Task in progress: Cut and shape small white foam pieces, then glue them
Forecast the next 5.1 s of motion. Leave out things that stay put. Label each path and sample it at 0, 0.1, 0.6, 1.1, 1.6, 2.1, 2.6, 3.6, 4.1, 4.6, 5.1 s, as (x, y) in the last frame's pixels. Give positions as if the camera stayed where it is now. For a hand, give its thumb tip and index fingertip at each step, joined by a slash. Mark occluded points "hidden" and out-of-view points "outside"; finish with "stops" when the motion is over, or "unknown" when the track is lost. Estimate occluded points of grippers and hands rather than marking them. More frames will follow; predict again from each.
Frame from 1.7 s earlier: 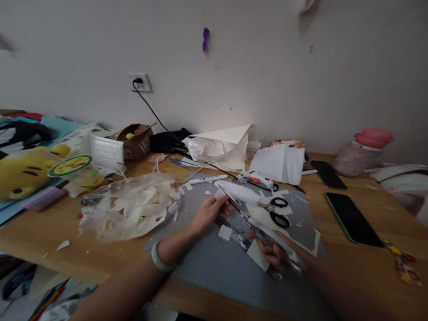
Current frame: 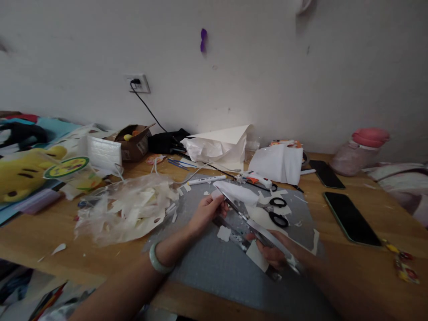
right hand: (261, 252)/(247, 241) (260, 253)/(246, 241) (267, 244)/(251, 245) (259, 245)/(246, 242) (260, 239)/(249, 243) (264, 252)/(249, 244) (263, 249)/(251, 245) (266, 242)/(247, 239) (264, 248)/(247, 242) (268, 245)/(249, 243) (265, 249)/(247, 241)

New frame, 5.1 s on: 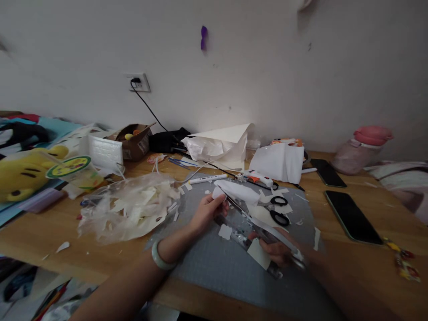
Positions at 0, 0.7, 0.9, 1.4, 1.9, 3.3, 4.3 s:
right hand: (267, 247)/(248, 239) (267, 246)/(250, 240) (266, 245)/(251, 239) (278, 244)/(257, 244) (267, 250)/(249, 238) (265, 247)/(249, 240) (266, 244)/(253, 245)

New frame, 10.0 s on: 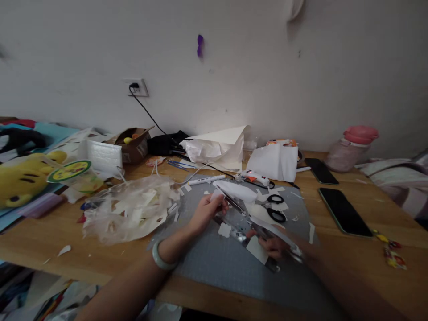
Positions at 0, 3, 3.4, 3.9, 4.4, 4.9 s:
left hand: (226, 195)/(225, 207) (223, 193)/(221, 194) stops

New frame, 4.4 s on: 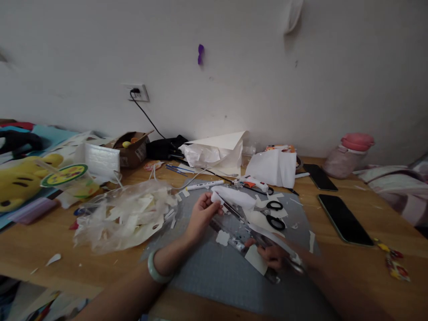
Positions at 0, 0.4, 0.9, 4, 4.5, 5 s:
left hand: (222, 201)/(217, 201) (221, 199)/(217, 200) (223, 200)/(223, 213) stops

